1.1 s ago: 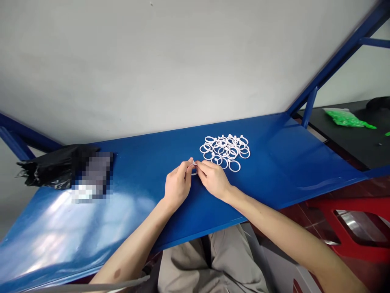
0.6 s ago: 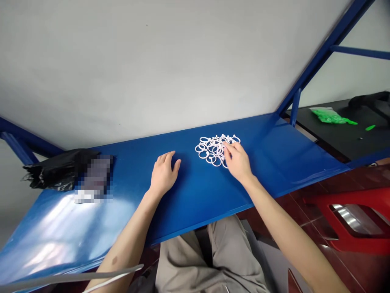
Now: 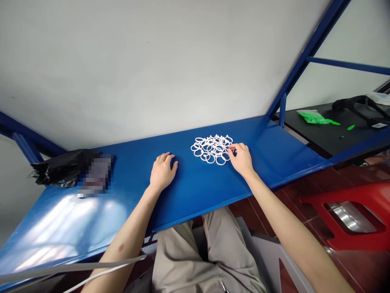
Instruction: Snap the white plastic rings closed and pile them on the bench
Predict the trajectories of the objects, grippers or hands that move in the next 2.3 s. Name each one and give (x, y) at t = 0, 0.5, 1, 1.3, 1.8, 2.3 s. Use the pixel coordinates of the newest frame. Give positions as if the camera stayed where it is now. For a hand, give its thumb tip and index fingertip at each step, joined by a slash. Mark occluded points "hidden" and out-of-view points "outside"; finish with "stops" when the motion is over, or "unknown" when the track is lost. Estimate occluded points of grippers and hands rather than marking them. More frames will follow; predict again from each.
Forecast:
left hand: (176, 161)/(174, 156) (176, 161)/(175, 156) (175, 159)/(175, 157) (169, 159)/(169, 155) stops
right hand: (229, 149)/(228, 148) (231, 148)/(229, 147) (200, 152)/(197, 147) (182, 165)/(181, 160) (184, 162)/(182, 160) (197, 147)/(196, 148)

